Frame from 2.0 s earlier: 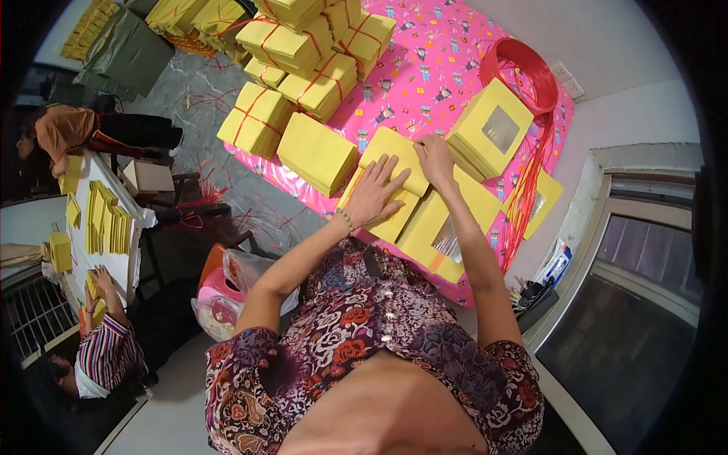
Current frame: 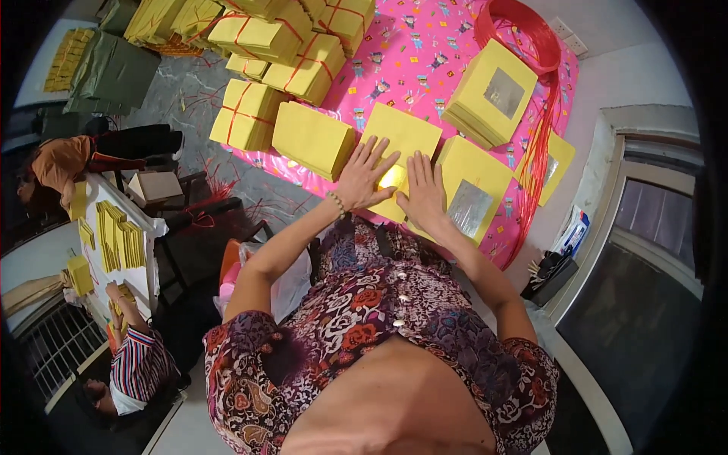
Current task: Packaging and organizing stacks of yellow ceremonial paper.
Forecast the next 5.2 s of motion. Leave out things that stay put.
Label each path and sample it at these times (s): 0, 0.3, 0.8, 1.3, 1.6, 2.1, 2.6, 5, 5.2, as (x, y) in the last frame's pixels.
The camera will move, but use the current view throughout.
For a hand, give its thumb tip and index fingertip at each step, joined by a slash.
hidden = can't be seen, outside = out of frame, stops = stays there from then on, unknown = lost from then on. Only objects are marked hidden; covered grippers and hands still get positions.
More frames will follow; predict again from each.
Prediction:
yellow paper sheets with gold foil: (402, 139) (403, 139) (400, 137) (401, 132) (401, 129) (407, 123) (323, 125) stops
left hand: (396, 190)/(399, 153) (393, 193)/(391, 153) (390, 188)/(385, 148) (391, 171)/(385, 146) (399, 146)/(386, 144) (404, 133)/(399, 136) (322, 140)/(324, 146) (419, 228)/(432, 192) (417, 223)/(431, 193)
right hand: (398, 195)/(410, 160) (396, 196)/(402, 163) (403, 195)/(412, 164) (410, 168)/(414, 144) (413, 160)/(415, 151) (417, 150)/(419, 138) (353, 113)/(358, 96) (476, 239)/(482, 226) (471, 238)/(480, 225)

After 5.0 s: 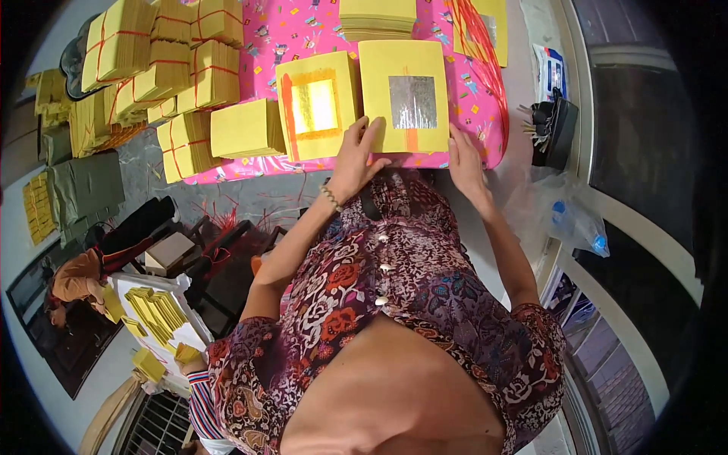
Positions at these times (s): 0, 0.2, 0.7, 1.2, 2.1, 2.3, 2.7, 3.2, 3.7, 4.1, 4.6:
left hand: (386, 159)/(377, 119) (382, 156)/(377, 120) (384, 153)/(389, 136) (387, 149)/(387, 138) (389, 146)/(388, 138) (388, 146)/(389, 139) (387, 146)/(387, 139) (384, 140)/(385, 134) (379, 138)/(387, 113) (376, 140)/(390, 118) (378, 142)/(392, 122)
right hand: (453, 140)/(454, 123) (447, 142)/(451, 124) (432, 152)/(433, 136) (435, 140)/(436, 136) (436, 143)/(437, 136) (438, 149)/(438, 136) (438, 147)/(439, 138) (443, 144)/(447, 127) (442, 150)/(453, 128) (431, 158)/(446, 134) (434, 158)/(447, 136)

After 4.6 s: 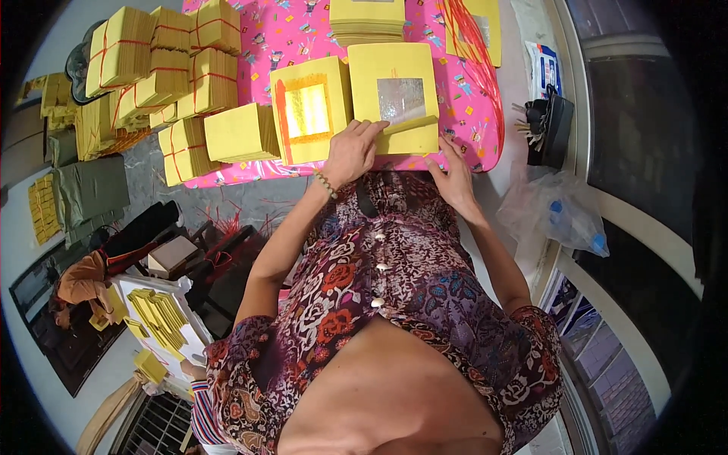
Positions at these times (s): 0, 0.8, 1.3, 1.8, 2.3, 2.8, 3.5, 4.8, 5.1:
left hand: (373, 144)/(385, 124) (383, 151)/(388, 126) (369, 133)/(381, 110) (353, 121)/(356, 109) (348, 120)/(332, 104) (367, 119)/(365, 106) (393, 112)/(388, 89) (388, 86)/(389, 73) (388, 82)/(387, 76)
right hand: (429, 160)/(441, 137) (433, 135)/(430, 144) (437, 97)/(421, 99) (466, 37)/(426, 36) (457, 38)/(413, 46) (441, 31)/(412, 57) (453, 65)/(414, 64) (411, 91)/(415, 70) (406, 86)/(410, 63)

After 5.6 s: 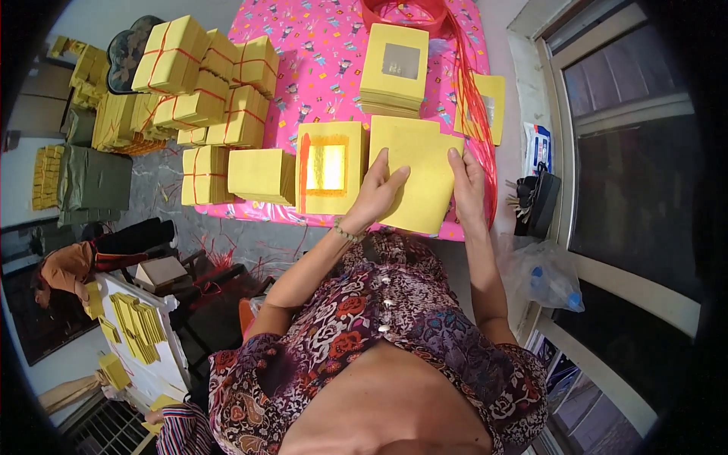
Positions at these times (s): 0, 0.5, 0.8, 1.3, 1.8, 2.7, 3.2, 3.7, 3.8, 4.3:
yellow paper sheets with silver foil: (417, 181) (426, 181) (432, 184) (434, 174) (450, 200) (458, 189) (474, 185) stops
yellow paper sheets with silver foil: (407, 166) (407, 166) (407, 166) (407, 166) (407, 166) (407, 166) (407, 167) (407, 164) (408, 164) (416, 154)
left hand: (407, 167)/(401, 147) (407, 167)/(407, 150) (412, 171)/(414, 156) (407, 166)/(407, 151) (430, 192)/(432, 184) (389, 222)/(400, 197) (394, 218)/(398, 202) (400, 209)/(400, 204) (402, 207)/(401, 203) (407, 195)/(413, 182)
right hand: (450, 151)/(437, 145) (451, 169)/(441, 170) (440, 192)/(431, 191) (429, 211)/(423, 208) (471, 198)/(468, 192) (479, 197)/(485, 197) (423, 223)/(426, 210) (429, 211)/(428, 208) (430, 209)/(430, 206) (441, 185)/(445, 182)

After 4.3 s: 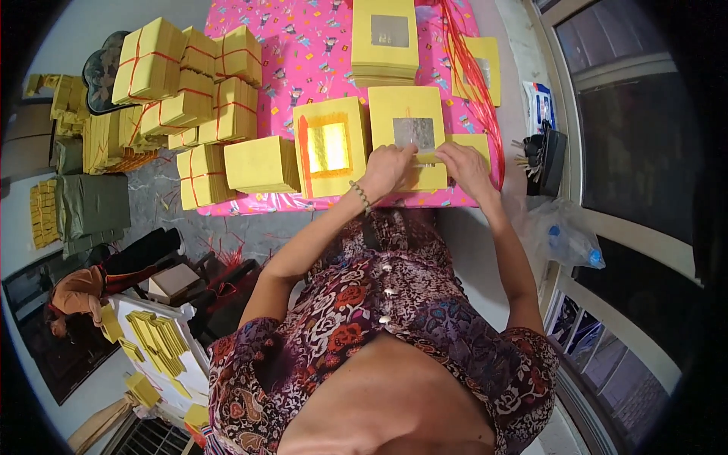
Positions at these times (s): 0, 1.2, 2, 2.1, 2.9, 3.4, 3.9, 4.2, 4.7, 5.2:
yellow paper sheets with silver foil: (407, 126) (401, 115) (401, 115) (405, 115) (405, 118) (405, 117) (402, 113) (406, 101) (481, 158) (456, 162)
left hand: (405, 170)/(410, 156) (417, 158)/(419, 122) (417, 164)/(419, 130) (417, 166)/(419, 130) (405, 175)/(412, 134) (401, 171)/(404, 133) (365, 124)/(355, 115) (373, 119)/(360, 106) (419, 159)/(417, 141) (397, 167)/(401, 155)
right hand: (439, 156)/(442, 152) (402, 100)/(399, 94) (414, 115)/(409, 94) (423, 134)/(420, 108) (414, 178)/(419, 138) (413, 173)/(416, 136) (417, 144)/(416, 119) (420, 134)/(429, 110) (480, 177)/(479, 171) (456, 174)/(458, 170)

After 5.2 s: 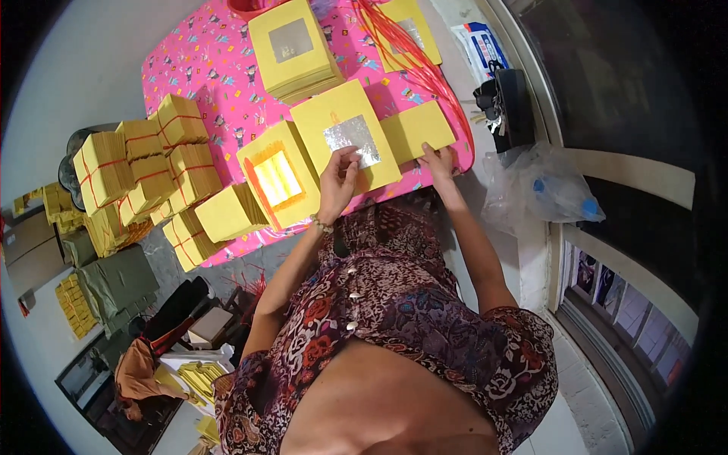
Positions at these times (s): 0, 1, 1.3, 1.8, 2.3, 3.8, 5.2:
yellow paper sheets with silver foil: (345, 136) (345, 136) (345, 136) (345, 136) (341, 145) (333, 137) (332, 116)
left hand: (355, 163)/(355, 149) (367, 190)/(364, 169) (366, 192)/(363, 169) (358, 198)/(354, 176) (358, 196)/(353, 181) (355, 183)/(348, 165) (382, 162)/(360, 125)
right hand: (424, 143)/(426, 137) (423, 140)/(444, 141) (422, 140)/(442, 144) (432, 142)/(447, 145) (394, 184)/(389, 169) (382, 152)/(390, 147) (339, 97)/(334, 92)

